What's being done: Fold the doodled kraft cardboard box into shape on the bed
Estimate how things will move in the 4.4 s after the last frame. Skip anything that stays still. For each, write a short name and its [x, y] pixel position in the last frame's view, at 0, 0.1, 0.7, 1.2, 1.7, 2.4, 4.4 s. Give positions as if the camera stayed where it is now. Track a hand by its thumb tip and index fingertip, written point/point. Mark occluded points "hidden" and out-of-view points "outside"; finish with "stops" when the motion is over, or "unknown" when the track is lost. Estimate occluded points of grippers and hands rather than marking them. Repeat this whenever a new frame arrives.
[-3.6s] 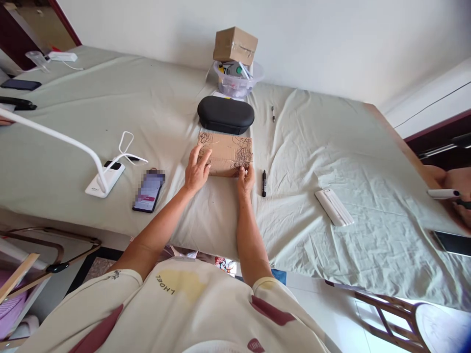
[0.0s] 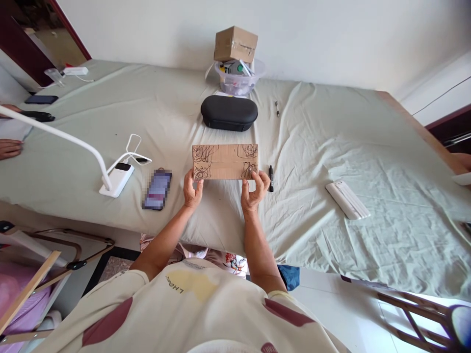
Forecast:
doodled kraft cardboard box: [225, 162] [226, 165] [227, 163] [228, 160] [226, 162] [222, 158] [233, 155]
left hand: [201, 180]/[193, 166] [200, 178]/[191, 165] [214, 177]/[219, 167] [219, 176]/[223, 167] [207, 180]/[214, 170] [196, 180]/[193, 169] [219, 173]/[208, 156]
right hand: [246, 181]/[252, 172] [250, 180]/[255, 173] [249, 179]/[252, 173] [231, 180]/[227, 171] [247, 177]/[251, 166] [250, 176]/[252, 167] [240, 173]/[251, 160]

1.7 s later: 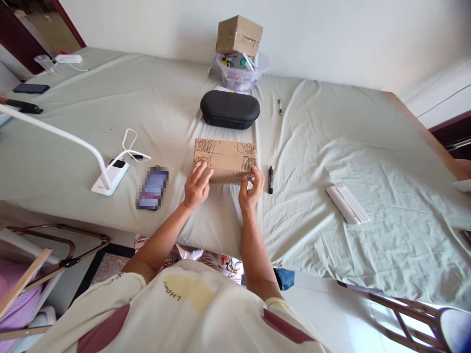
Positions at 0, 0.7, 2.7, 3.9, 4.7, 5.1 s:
doodled kraft cardboard box: [225, 161] [221, 157] [233, 154] stops
left hand: [205, 179]/[212, 169] [194, 179]/[191, 168] [217, 173]/[207, 154] [213, 184]/[205, 167] [208, 183]/[204, 168] [207, 185]/[203, 168]
right hand: [246, 177]/[251, 166] [250, 176]/[253, 167] [240, 174]/[251, 160] [223, 184]/[239, 173] [231, 185]/[233, 182] [233, 187]/[233, 184]

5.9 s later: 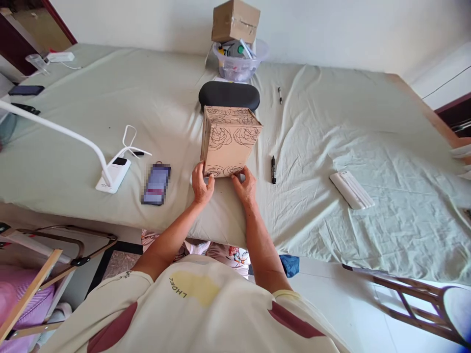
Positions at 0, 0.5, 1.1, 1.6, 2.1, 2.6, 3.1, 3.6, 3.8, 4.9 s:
doodled kraft cardboard box: [230, 141] [227, 140] [231, 147] [230, 147] [230, 152] stops
left hand: [210, 173]/[202, 162] [206, 169]/[198, 155] [213, 168]/[218, 163] [213, 169]/[215, 163] [210, 169]/[214, 163] [207, 173]/[196, 156] [208, 176]/[199, 159] stops
right hand: [233, 176]/[235, 167] [224, 176]/[224, 176] [233, 178]/[230, 171] [219, 176]/[223, 160] [249, 170]/[258, 158] [244, 171]/[251, 163] [239, 171]/[247, 168] [242, 171]/[247, 168] [244, 171]/[248, 167] [225, 169]/[230, 156]

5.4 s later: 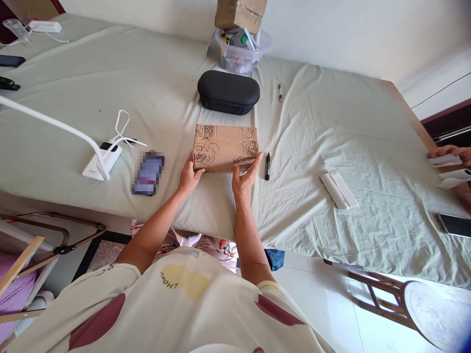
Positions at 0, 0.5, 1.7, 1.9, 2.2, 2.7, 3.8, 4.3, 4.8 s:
doodled kraft cardboard box: [226, 148] [224, 147] [225, 148] [218, 149] [218, 148] [202, 148] [221, 138] [222, 140] [223, 144]
left hand: [203, 169]/[196, 155] [200, 169]/[192, 151] [211, 159]/[211, 137] [228, 160]/[241, 142] [231, 161]/[241, 151] [217, 165]/[222, 159] [214, 156]/[219, 144] [216, 160]/[220, 144] [207, 178]/[195, 158]
right hand: [236, 163]/[259, 150] [228, 170]/[247, 157] [232, 171]/[239, 163] unknown

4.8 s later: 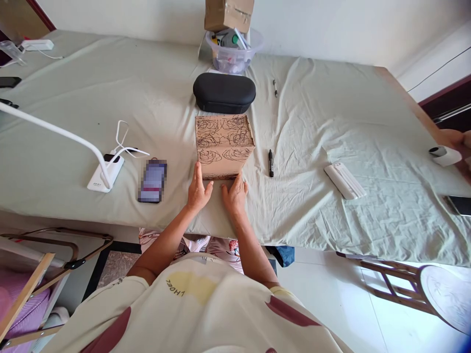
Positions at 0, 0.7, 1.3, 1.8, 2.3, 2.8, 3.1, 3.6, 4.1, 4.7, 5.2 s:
doodled kraft cardboard box: [224, 146] [219, 149] [220, 149] [221, 149] [221, 154] [222, 151] [222, 150] [223, 153] [226, 158] [227, 161] [226, 156]
left hand: [211, 181]/[198, 162] [216, 172]/[210, 159] [213, 184]/[214, 164] [208, 185]/[196, 164] [212, 179]/[208, 163] [219, 179]/[210, 166] [213, 175]/[210, 165] [205, 177]/[200, 160] [199, 178]/[198, 169] [200, 161]/[203, 154] [223, 170]/[229, 159]
right hand: [226, 185]/[238, 169] [232, 176]/[238, 165] [226, 186]/[233, 168] [223, 188]/[233, 170] [211, 197]/[209, 179] [229, 176]/[230, 157] [245, 164]/[253, 146] [243, 171]/[254, 152] [240, 185]/[255, 167] [248, 167]/[249, 160] [228, 168]/[242, 161]

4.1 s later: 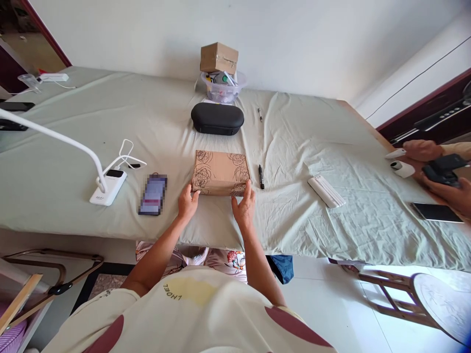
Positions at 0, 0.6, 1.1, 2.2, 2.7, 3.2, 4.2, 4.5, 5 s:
left hand: [196, 191]/[196, 183] [198, 174]/[200, 169] [218, 183]/[224, 173] [194, 191]/[194, 192] [196, 191]/[194, 191] [202, 185]/[198, 175] [211, 198]/[216, 181] [219, 199]/[208, 173] [215, 198]/[215, 180]
right hand: [234, 197]/[246, 180] [241, 180]/[241, 173] [223, 181]/[235, 174] [237, 193]/[241, 195] [237, 199]/[241, 194] [242, 190]/[242, 188] [237, 197]/[235, 185] [220, 205]/[218, 194] [219, 200]/[216, 188]

